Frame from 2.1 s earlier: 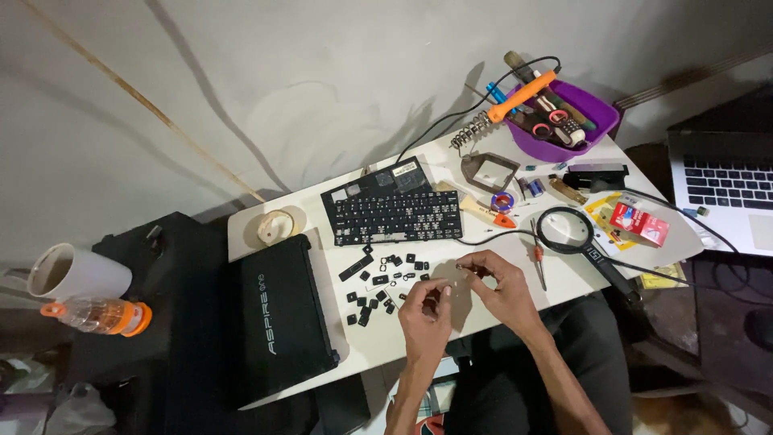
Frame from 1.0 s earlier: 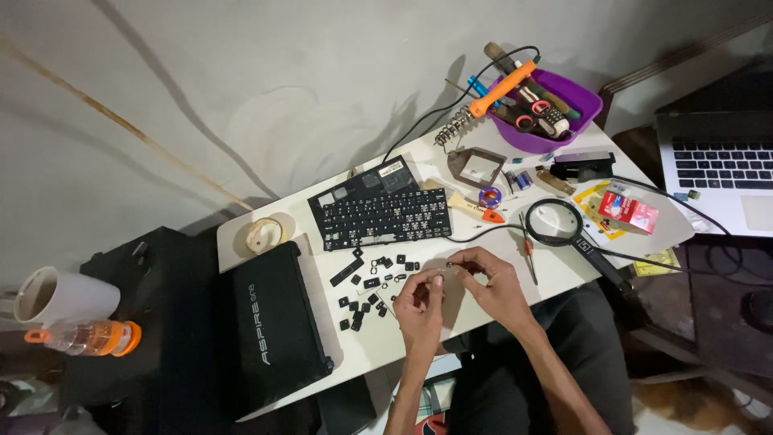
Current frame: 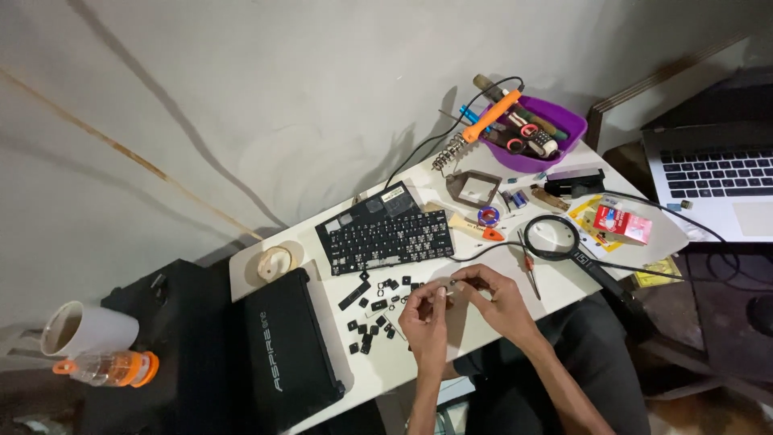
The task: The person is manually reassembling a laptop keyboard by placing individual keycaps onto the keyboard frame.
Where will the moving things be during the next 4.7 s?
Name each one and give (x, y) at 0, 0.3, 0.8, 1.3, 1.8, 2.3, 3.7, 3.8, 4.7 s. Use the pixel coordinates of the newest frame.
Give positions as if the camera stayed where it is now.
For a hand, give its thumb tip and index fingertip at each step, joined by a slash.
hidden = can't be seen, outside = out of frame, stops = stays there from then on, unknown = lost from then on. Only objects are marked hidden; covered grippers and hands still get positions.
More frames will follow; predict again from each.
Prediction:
small black keycap: (453, 283) (452, 288) (451, 288) (450, 287) (450, 288) (449, 287) hidden hidden (469, 299)
left hand: (441, 290)/(442, 284) (447, 292)/(446, 283) (447, 292)/(445, 284) (446, 292)/(449, 289) (448, 293)/(449, 285) (446, 293)/(448, 283) (459, 302)/(463, 303) (459, 301)/(465, 296) (394, 301)/(395, 298)
right hand: (459, 285)/(453, 277) (455, 288)/(450, 283) (454, 291)/(446, 284) (453, 292)/(448, 285) (453, 294)/(446, 286) (453, 294)/(450, 287) (477, 275)/(479, 271) stops

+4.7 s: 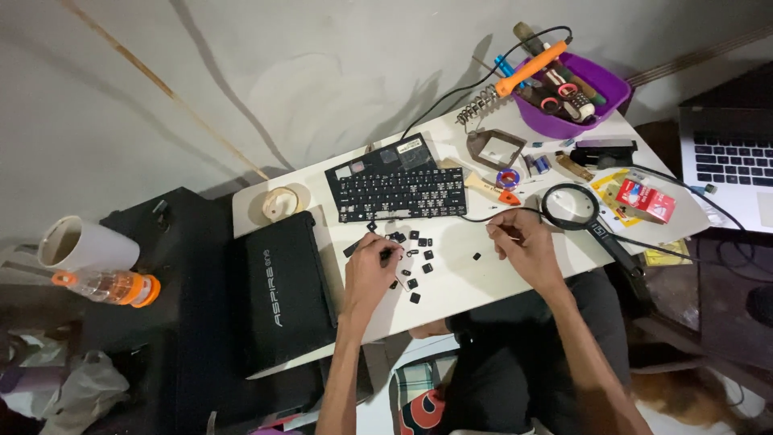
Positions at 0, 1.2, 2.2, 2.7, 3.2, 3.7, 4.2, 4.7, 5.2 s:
left hand: (400, 253)/(401, 250) (392, 260)/(394, 258) (363, 294)/(366, 281) (373, 305)/(367, 291) (357, 278)/(353, 270) (364, 264)/(362, 250) (369, 260)/(360, 250) (381, 261)/(375, 258) (382, 259)/(390, 253)

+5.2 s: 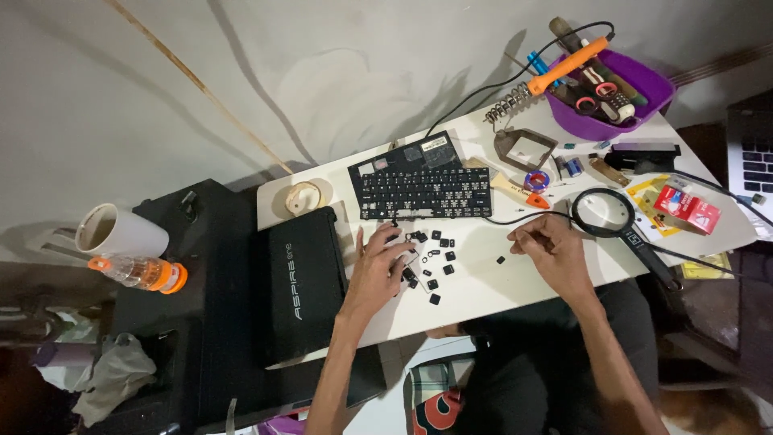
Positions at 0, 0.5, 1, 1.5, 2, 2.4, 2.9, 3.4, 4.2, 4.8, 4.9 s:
left hand: (404, 257)/(412, 251) (422, 265)/(427, 257) (431, 256)/(434, 239) (429, 250)/(439, 238) (422, 250)/(433, 240) (430, 251)/(435, 238) (442, 257)/(446, 237) (441, 287)/(446, 269) (439, 302)/(432, 274) (420, 275)/(421, 259) (409, 265)/(409, 250)
right hand: (516, 233)/(516, 234) (514, 233)/(514, 235) (513, 235)/(514, 233) (514, 237)/(514, 231) (514, 236)/(514, 228) (533, 224)/(530, 219) stops

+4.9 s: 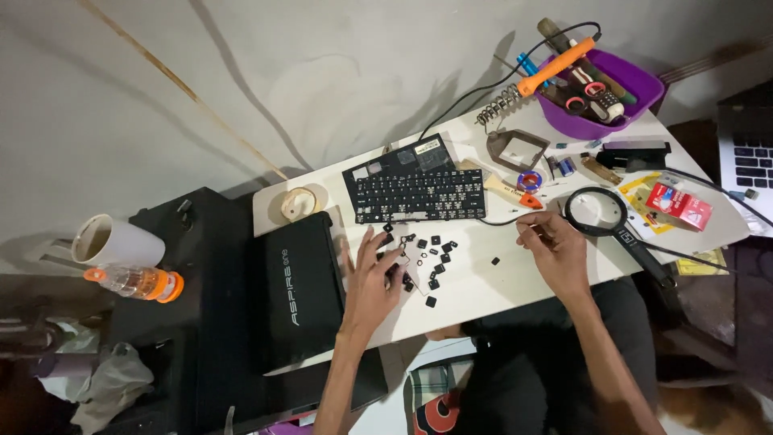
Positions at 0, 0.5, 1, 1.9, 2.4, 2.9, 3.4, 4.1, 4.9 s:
left hand: (403, 267)/(403, 252) (409, 254)/(413, 241) (414, 242)/(408, 227) (372, 248)/(384, 234) (374, 252)/(373, 248) (375, 264)/(375, 260) (384, 277)/(392, 269) (366, 305)/(386, 295) (404, 324)/(391, 291)

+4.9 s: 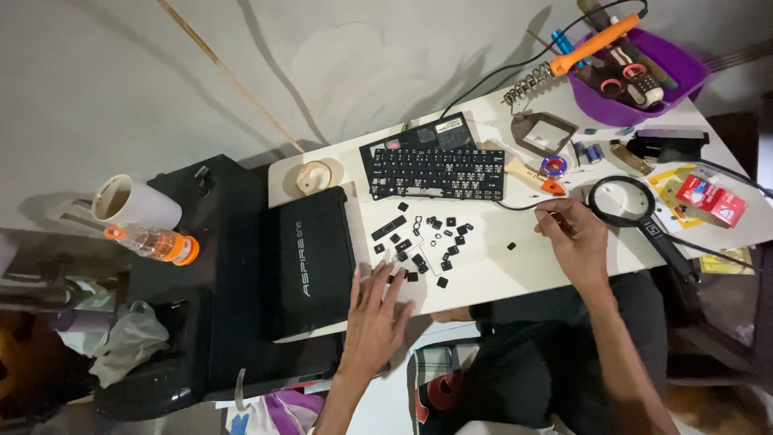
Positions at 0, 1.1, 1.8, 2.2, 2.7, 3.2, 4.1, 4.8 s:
left hand: (414, 304)/(403, 270) (434, 294)/(430, 273) (426, 282)/(413, 252) (417, 261)/(418, 254) (417, 264)/(417, 263) (422, 264)/(419, 264) (440, 265)/(442, 255) (418, 258)/(419, 239)

